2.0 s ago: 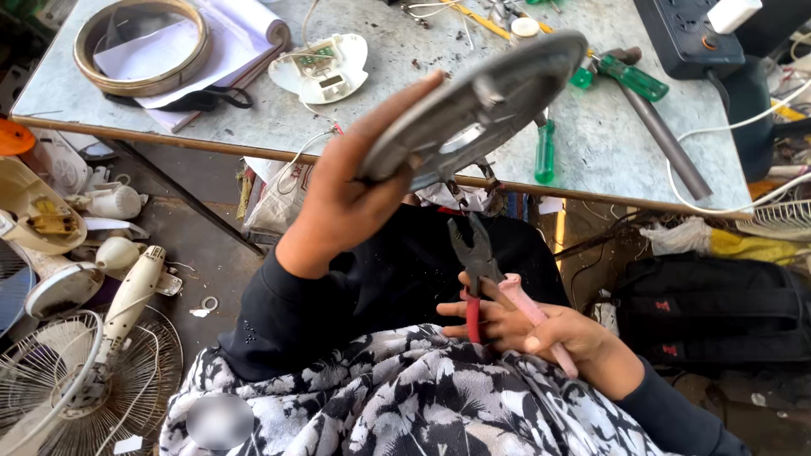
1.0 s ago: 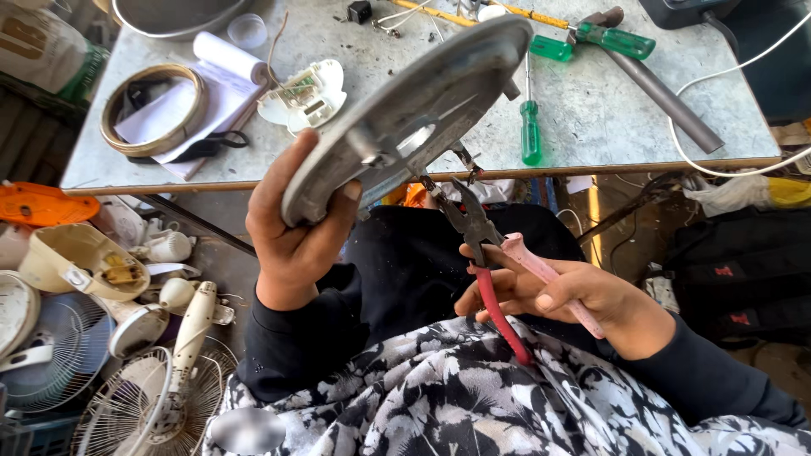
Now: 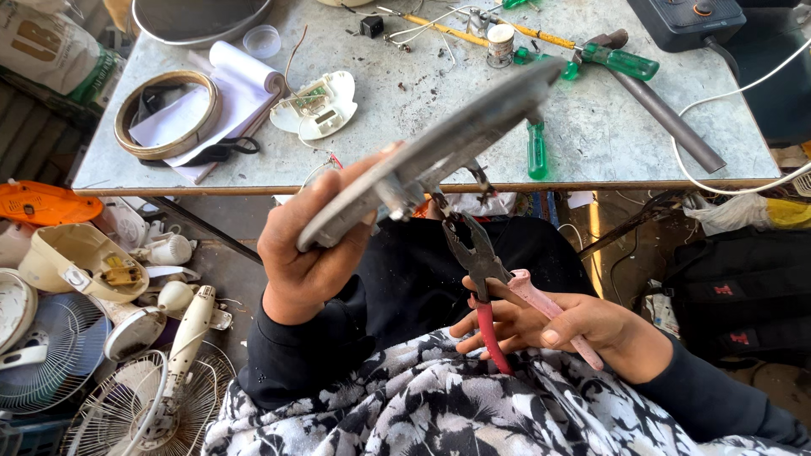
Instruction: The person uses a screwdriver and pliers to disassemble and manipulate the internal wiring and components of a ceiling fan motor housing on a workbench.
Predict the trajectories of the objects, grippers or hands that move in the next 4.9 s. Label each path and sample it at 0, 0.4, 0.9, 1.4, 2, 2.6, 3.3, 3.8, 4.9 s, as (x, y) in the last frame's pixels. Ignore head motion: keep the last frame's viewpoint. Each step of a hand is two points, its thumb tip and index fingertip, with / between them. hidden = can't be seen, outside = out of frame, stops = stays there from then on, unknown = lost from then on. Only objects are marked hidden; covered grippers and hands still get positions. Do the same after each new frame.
round grey metal plate with centre hole: (431, 155) (455, 177) (429, 154) (436, 165) (464, 184) (461, 183) (470, 163) (461, 144) (555, 199)
pliers with red and pink handles: (494, 279) (496, 270) (495, 290) (501, 283) (496, 289) (494, 293) (505, 284) (507, 275) (574, 334)
left hand: (374, 218)/(336, 171) (384, 234)/(352, 211) (366, 215)/(322, 193) (378, 225)/(343, 205) (393, 240)/(382, 215) (388, 239)/(358, 209) (405, 219)/(393, 167) (400, 210)/(414, 137) (511, 326)/(532, 202)
right hand: (550, 338)/(465, 284) (539, 317)/(462, 272) (544, 348)/(485, 293) (549, 336)/(501, 281) (541, 336)/(493, 285) (534, 349)/(475, 280) (535, 335)/(464, 311) (529, 314)/(476, 297) (537, 238)/(520, 210)

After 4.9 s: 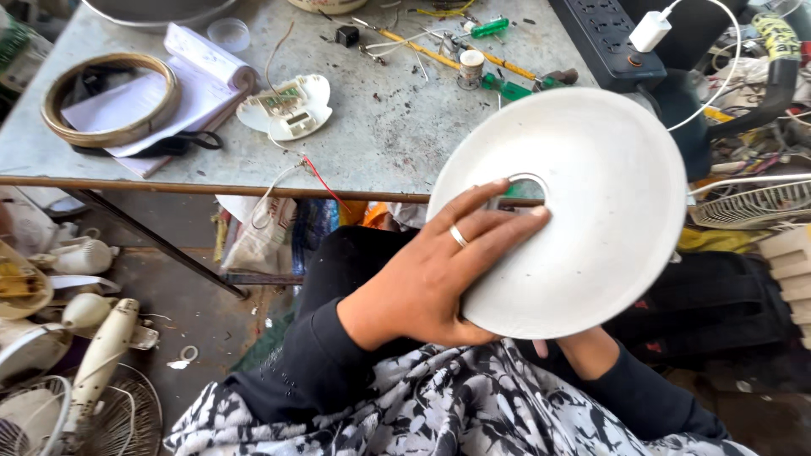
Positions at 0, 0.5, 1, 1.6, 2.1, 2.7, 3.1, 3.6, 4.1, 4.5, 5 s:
round grey metal plate with centre hole: (555, 210) (504, 163) (436, 131) (444, 131) (448, 138) (439, 153) (435, 143) (429, 179) (455, 247) (502, 253) (500, 269)
pliers with red and pink handles: (539, 345) (490, 281) (491, 268) (491, 279) (493, 279) (486, 280) (491, 246) (488, 256) (528, 243) (556, 228) (537, 239)
left hand: (507, 330)/(538, 211) (493, 295)/(462, 171) (399, 171)/(413, 137) (465, 222)/(412, 126) (473, 203)/(431, 114) (462, 204)/(430, 123) (452, 210)/(400, 102) (457, 270)/(411, 144) (456, 262)/(463, 176) (493, 395)/(466, 198) (500, 402)/(498, 303)
right hand: (506, 254)/(490, 227) (482, 301)/(465, 261) (496, 298)/(481, 243) (499, 320)/(464, 264) (504, 321)/(464, 279) (489, 300)/(468, 246) (493, 289)/(458, 242) (486, 287)/(459, 244) (515, 249)/(542, 198) (537, 270)/(534, 202) (522, 280)/(520, 220)

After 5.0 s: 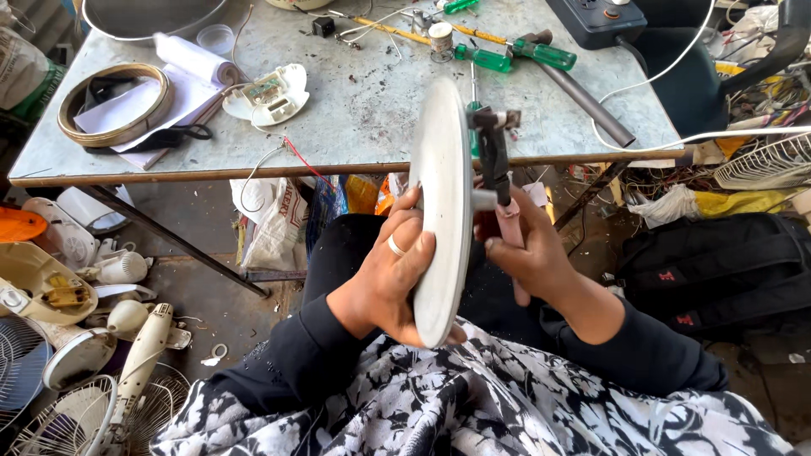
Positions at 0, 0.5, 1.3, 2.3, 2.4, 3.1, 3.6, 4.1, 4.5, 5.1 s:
round grey metal plate with centre hole: (441, 209) (364, 157) (305, 154) (338, 127) (332, 137) (376, 139) (404, 264) (397, 260) (397, 247) (395, 254)
pliers with red and pink handles: (503, 200) (502, 178) (454, 220) (467, 230) (460, 236) (462, 219) (471, 244) (468, 237) (472, 232) (453, 251)
left hand: (458, 340)/(427, 229) (308, 264)/(369, 143) (402, 263)/(322, 143) (405, 233)/(303, 112) (410, 221)/(307, 114) (392, 166)/(378, 102) (410, 231)/(432, 241) (367, 208)/(421, 241) (394, 252)/(360, 197) (340, 232)/(379, 235)
right hand: (492, 240)/(486, 184) (506, 191)/(510, 135) (461, 258)/(441, 199) (468, 268)/(442, 230) (470, 278)/(440, 245) (466, 237)/(451, 184) (473, 224)/(467, 205) (481, 236)/(462, 205) (475, 264)/(455, 228) (454, 266)/(439, 255)

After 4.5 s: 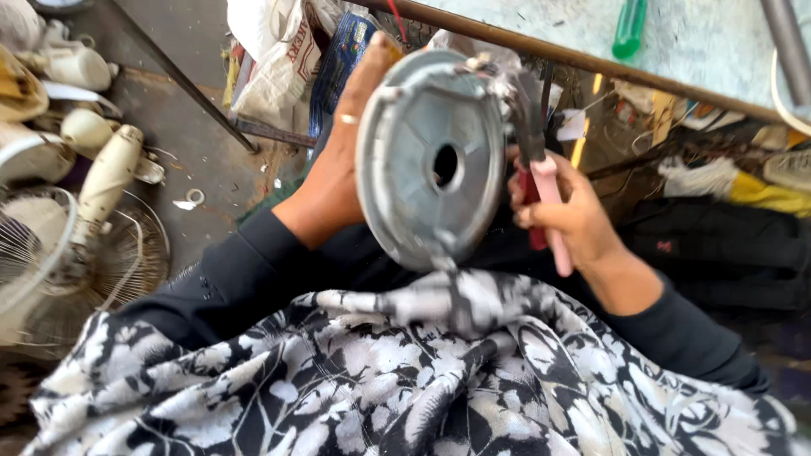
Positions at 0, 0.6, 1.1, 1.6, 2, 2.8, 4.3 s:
round grey metal plate with centre hole: (433, 161) (419, 155) (407, 144) (395, 135) (398, 139) (382, 138) (392, 130)
pliers with red and pink handles: (537, 165) (492, 170) (492, 180) (487, 195) (493, 197) (466, 193) (490, 181)
left hand: (424, 161)/(401, 69) (352, 106)/(403, 120) (349, 121)/(396, 135) (319, 107)/(379, 111) (323, 108)/(380, 111) (286, 100)/(348, 95) (338, 198)/(373, 124)
right hand: (526, 210)/(515, 151) (488, 192)/(471, 169) (501, 208)/(475, 178) (500, 227)/(488, 209) (498, 217)/(484, 181) (470, 223)/(467, 211) (523, 248)/(494, 210)

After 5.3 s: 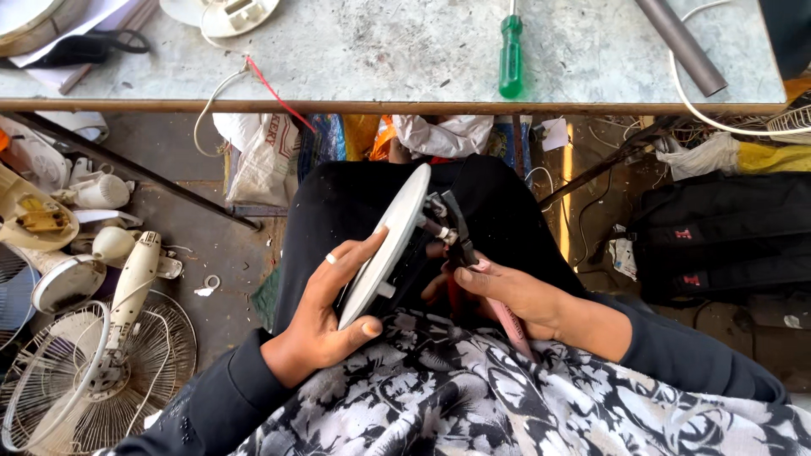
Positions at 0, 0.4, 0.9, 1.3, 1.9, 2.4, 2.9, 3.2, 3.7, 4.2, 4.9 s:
round grey metal plate with centre hole: (387, 247) (378, 237) (367, 217) (373, 240) (379, 258) (370, 250) (380, 247) (378, 235) (377, 237) (370, 256) (345, 209)
pliers with red and pink handles: (471, 266) (466, 247) (451, 209) (460, 191) (456, 241) (463, 234) (464, 240) (457, 240) (466, 226) (465, 213) (469, 215)
left hand: (378, 333)/(381, 234) (373, 325)/(367, 225) (349, 293)/(353, 207) (304, 239)/(365, 226) (332, 242)/(376, 246) (339, 239)/(371, 241) (375, 247)/(381, 213) (383, 254)/(377, 213) (363, 244)/(376, 213) (327, 233)/(373, 242) (319, 301)/(323, 177)
right hand: (461, 279)/(431, 263) (457, 292)/(438, 261) (455, 215)/(449, 185) (464, 210)/(470, 170) (465, 278)/(449, 209) (473, 275)/(452, 229) (470, 271)/(447, 241) (459, 267)/(434, 251) (465, 252)/(451, 228) (467, 223)/(468, 191) (474, 242)/(466, 215)

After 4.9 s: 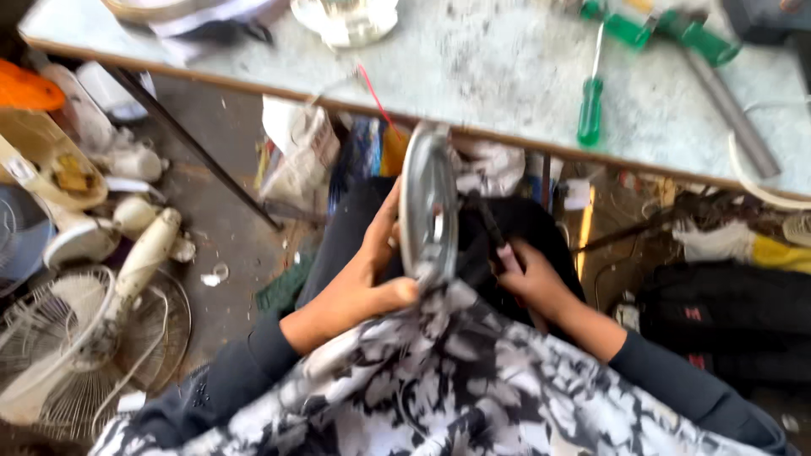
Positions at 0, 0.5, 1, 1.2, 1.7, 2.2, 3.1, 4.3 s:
round grey metal plate with centre hole: (430, 213) (433, 193) (413, 226) (423, 216) (452, 180) (458, 160) (432, 160) (424, 216)
pliers with red and pink handles: (501, 250) (505, 235) (501, 245) (504, 244) (504, 245) (515, 252) (490, 278) (494, 309)
left hand: (404, 285)/(406, 184) (441, 333)/(408, 208) (366, 381)/(398, 332) (362, 418)/(401, 365) (478, 296)/(460, 207) (445, 196)/(465, 149) (446, 206)/(434, 161) (429, 299)/(416, 207)
right hand: (502, 275)/(498, 250) (503, 270)/(504, 241) (503, 273)/(502, 240) (504, 275)/(500, 251) (497, 281)/(489, 257) (512, 273)/(504, 241) (493, 301)/(476, 271) (514, 345)/(487, 326)

